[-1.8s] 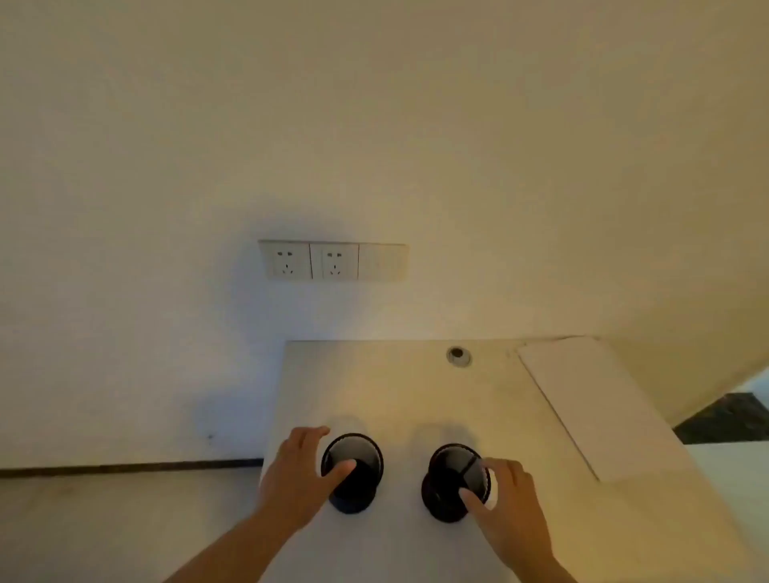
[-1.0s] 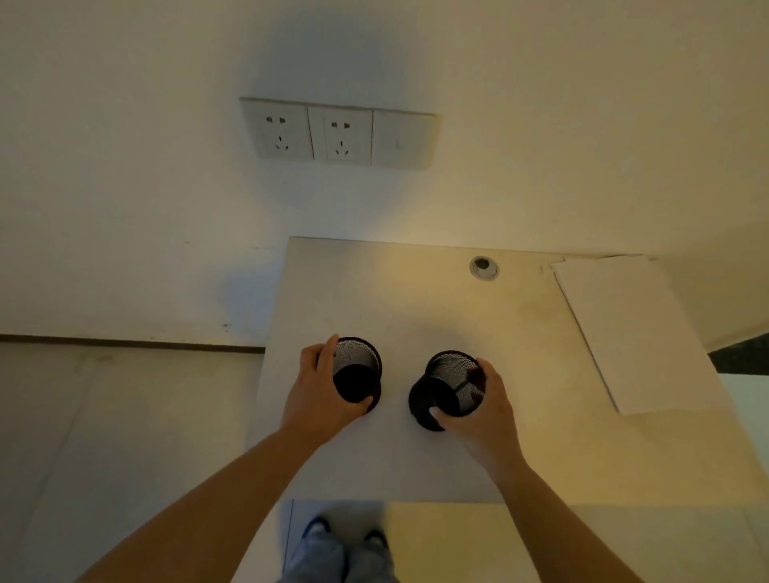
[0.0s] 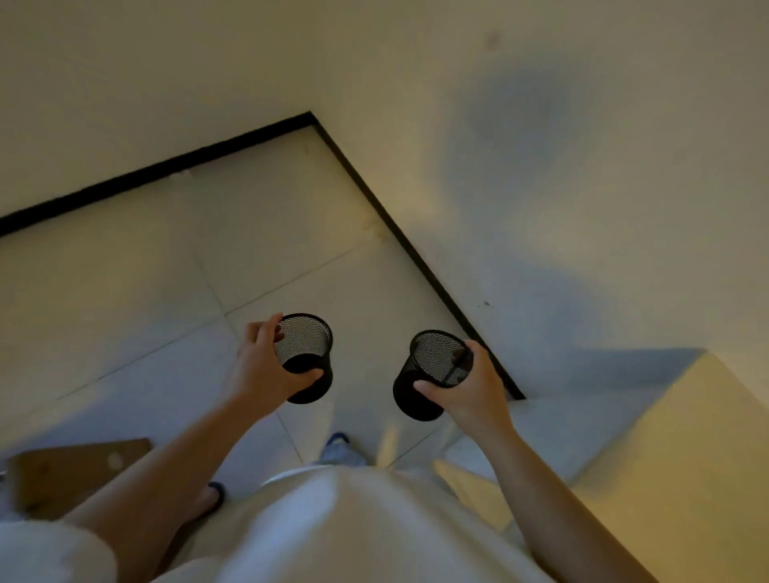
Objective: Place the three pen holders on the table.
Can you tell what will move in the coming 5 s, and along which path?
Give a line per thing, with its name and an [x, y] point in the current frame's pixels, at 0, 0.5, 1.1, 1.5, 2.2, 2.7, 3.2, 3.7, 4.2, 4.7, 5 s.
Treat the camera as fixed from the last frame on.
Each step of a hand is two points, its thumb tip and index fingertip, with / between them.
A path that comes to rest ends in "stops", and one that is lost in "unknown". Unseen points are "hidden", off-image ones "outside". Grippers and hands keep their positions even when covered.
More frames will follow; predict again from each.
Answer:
black mesh pen holder: [304, 357] [124, 316] outside outside outside outside outside outside outside outside outside
black mesh pen holder: [431, 374] [246, 256] [5, 188] outside outside outside outside outside outside outside outside
left hand: [320, 369]/[279, 310] [134, 310]/[71, 292] outside outside outside outside outside outside outside outside outside
right hand: [414, 380]/[459, 337] [209, 261]/[236, 212] outside outside outside outside outside outside outside outside outside

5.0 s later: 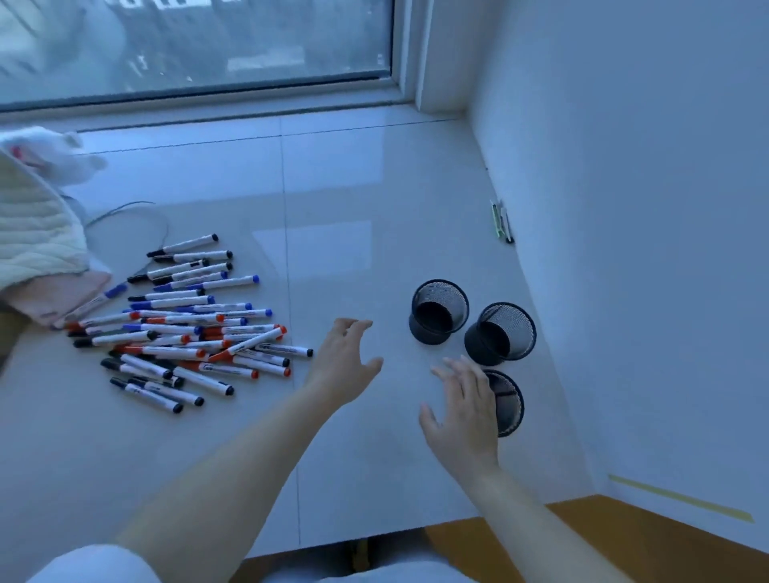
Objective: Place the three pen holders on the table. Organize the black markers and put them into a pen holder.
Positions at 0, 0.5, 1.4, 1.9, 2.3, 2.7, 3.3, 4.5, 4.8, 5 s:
bunch of black markers: [153, 393] [153, 393] [139, 394] [103, 453] [75, 441] [65, 363] [69, 371] outside [2, 479] outside
bunch of black markers: [162, 371] [162, 371] [131, 368] [145, 377] [164, 384] [180, 386] [159, 395] [40, 458] [17, 477] [14, 472]
left hand: [380, 352]/[367, 315] [155, 424]/[156, 407] [163, 383]/[126, 393] [136, 429]/[117, 428] [103, 405]/[92, 415] [106, 335]/[106, 332] [111, 359]/[100, 357] [26, 457]/[7, 471] [33, 462]/[16, 446] [25, 469]/[17, 443]
right hand: [426, 408]/[435, 375] [253, 424]/[250, 413] [135, 366]/[144, 355] [142, 375]/[145, 368] [162, 388]/[165, 384] [196, 387]/[196, 377] [186, 418]/[173, 400] [66, 453]/[66, 451] [45, 466]/[58, 455] [44, 461]/[76, 423]

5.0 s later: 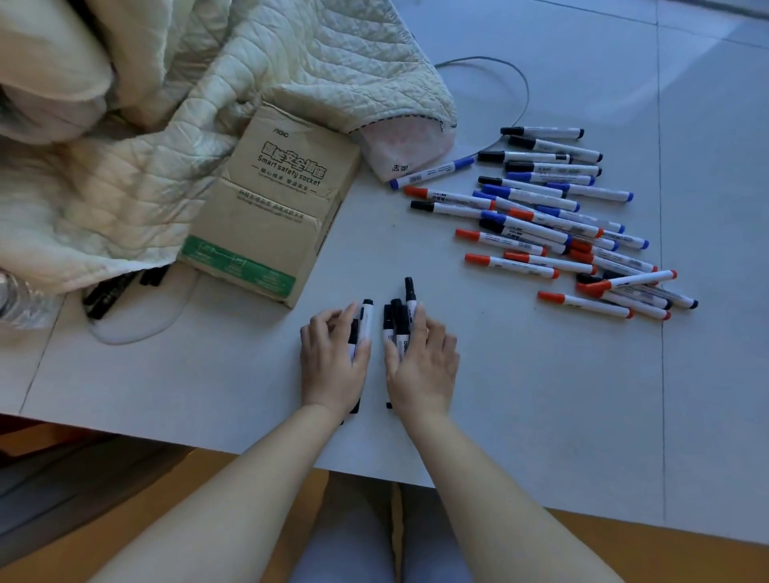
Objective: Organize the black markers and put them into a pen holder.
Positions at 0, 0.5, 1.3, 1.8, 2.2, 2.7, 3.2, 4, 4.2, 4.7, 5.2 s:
bunch of black markers: [357, 352] [354, 356] [350, 337] stops
bunch of black markers: [400, 343] [395, 346] [443, 352] stops
bunch of black markers: [447, 209] [447, 209] [447, 209] [436, 206] [486, 210] [563, 215] [583, 272] [544, 208] [517, 173] [458, 188] [476, 182]
bunch of black markers: hidden hidden [518, 230] [506, 235] [537, 226] [654, 290] [643, 294] [666, 261] [656, 231] [589, 158] [556, 138]
left hand: [364, 337]/[352, 306] [363, 336]/[351, 305] [438, 218]/[434, 230] [432, 198]/[403, 222] unknown
right hand: [391, 336]/[420, 305] [391, 335]/[412, 299] [533, 250]/[528, 241] [521, 233]/[513, 234] [544, 242]/[544, 230] [659, 305]/[652, 293] [634, 303]/[635, 285] [642, 278]/[657, 284] [636, 246]/[658, 258] [588, 176]/[596, 175] [556, 147]/[552, 130]

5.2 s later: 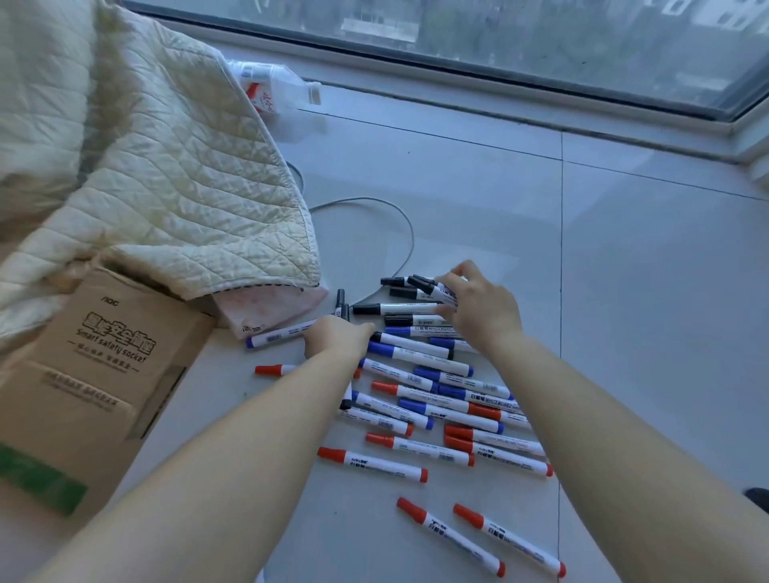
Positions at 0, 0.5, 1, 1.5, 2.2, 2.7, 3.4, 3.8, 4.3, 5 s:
bunch of black markers: [344, 343] [354, 333] [355, 309] [435, 256] [438, 301] [395, 307] [122, 554] [143, 541] [146, 535] [138, 542]
bunch of black markers: [437, 292] [427, 292] [503, 263] [503, 339] [502, 320] [492, 339] [293, 533] [277, 535] [258, 559] [267, 578]
left hand: [367, 323]/[350, 341] [377, 323]/[356, 331] [364, 270]/[351, 291] [449, 271]/[431, 251] [446, 316]/[430, 296] [411, 310]/[393, 310] [135, 555]/[123, 543] [144, 556]/[128, 533] [146, 537]/[120, 495] [149, 542]/[142, 487]
right hand: [437, 302]/[437, 279] [432, 306]/[431, 282] [488, 286]/[497, 296] [487, 342]/[488, 347] [481, 313]/[491, 323] [465, 338]/[472, 349] [266, 559]/[282, 576] [238, 544]/[291, 530] [210, 559]/[274, 518] [230, 564]/[262, 530]

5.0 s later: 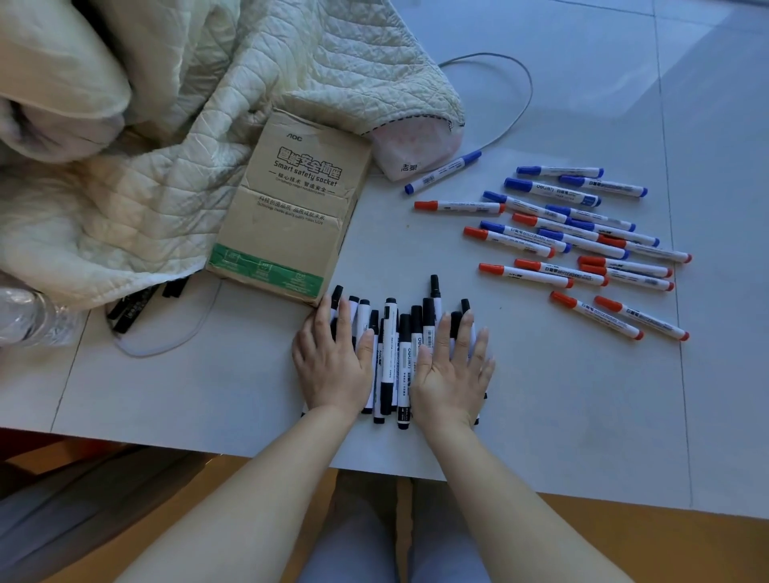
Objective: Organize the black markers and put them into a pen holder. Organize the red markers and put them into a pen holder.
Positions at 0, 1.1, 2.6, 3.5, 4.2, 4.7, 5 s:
bunch of black markers: [342, 343] [407, 361] stops
bunch of black markers: [457, 355] [476, 362] stops
bunch of red markers: [524, 275] [524, 275] [515, 245] [458, 208] [482, 189] [545, 206] [545, 217]
bunch of red markers: [618, 317] [618, 317] [638, 281] [657, 253] [654, 267] [665, 270] [663, 285]
left hand: [368, 327]/[339, 300] [525, 299]/[509, 277] [532, 241]/[521, 233] [473, 206]/[456, 195] [486, 200]/[479, 191] [556, 213]/[552, 202] [554, 224]/[553, 211]
right hand: [428, 346]/[454, 314] [587, 329]/[614, 306] [637, 274]/[628, 264] [647, 249]/[650, 256] [652, 238]/[645, 254] [659, 247]/[669, 259] [664, 268]/[659, 273]

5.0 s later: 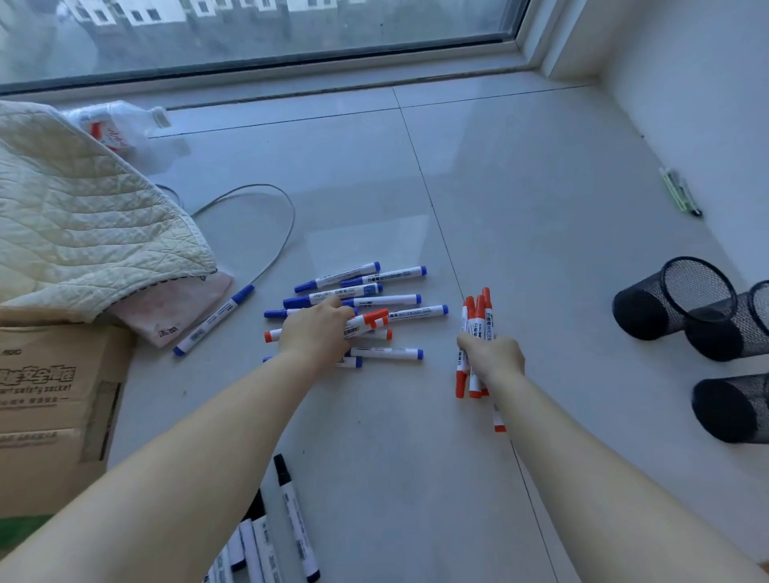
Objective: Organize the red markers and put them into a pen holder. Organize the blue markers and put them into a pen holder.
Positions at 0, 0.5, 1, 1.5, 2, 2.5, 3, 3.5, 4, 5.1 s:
bunch of red markers: [339, 326] [356, 316] [390, 463] [387, 479] [386, 487] [387, 498] stops
bunch of red markers: [479, 352] [482, 376] [442, 445] [445, 454] [434, 461] [457, 481] [457, 481] [457, 481] [457, 481] hidden
bunch of blue markers: [313, 357] [313, 357] [313, 357] [313, 357] [313, 357] [313, 357] [319, 328] [288, 334] [217, 305] [291, 242]
bunch of blue markers: [396, 333] [396, 333] [396, 333] [396, 333] [396, 333] [396, 333] [393, 318] [405, 321] [371, 289] [393, 243]
left hand: [347, 331]/[345, 317] [367, 325]/[356, 315] [406, 459]/[392, 454] [403, 475]/[350, 437] [383, 469]/[346, 434] [326, 401]/[300, 374] [335, 343]/[316, 300] [290, 350]/[277, 348] [224, 323]/[208, 317] [303, 231]/[300, 252]
right hand: [463, 342]/[465, 346] [465, 369]/[465, 369] [436, 475]/[447, 444] [430, 467]/[455, 420] [423, 469]/[440, 425] [408, 379]/[405, 339] [370, 334]/[370, 310] [401, 328]/[399, 323] [381, 295]/[370, 292] [411, 256]/[399, 246]

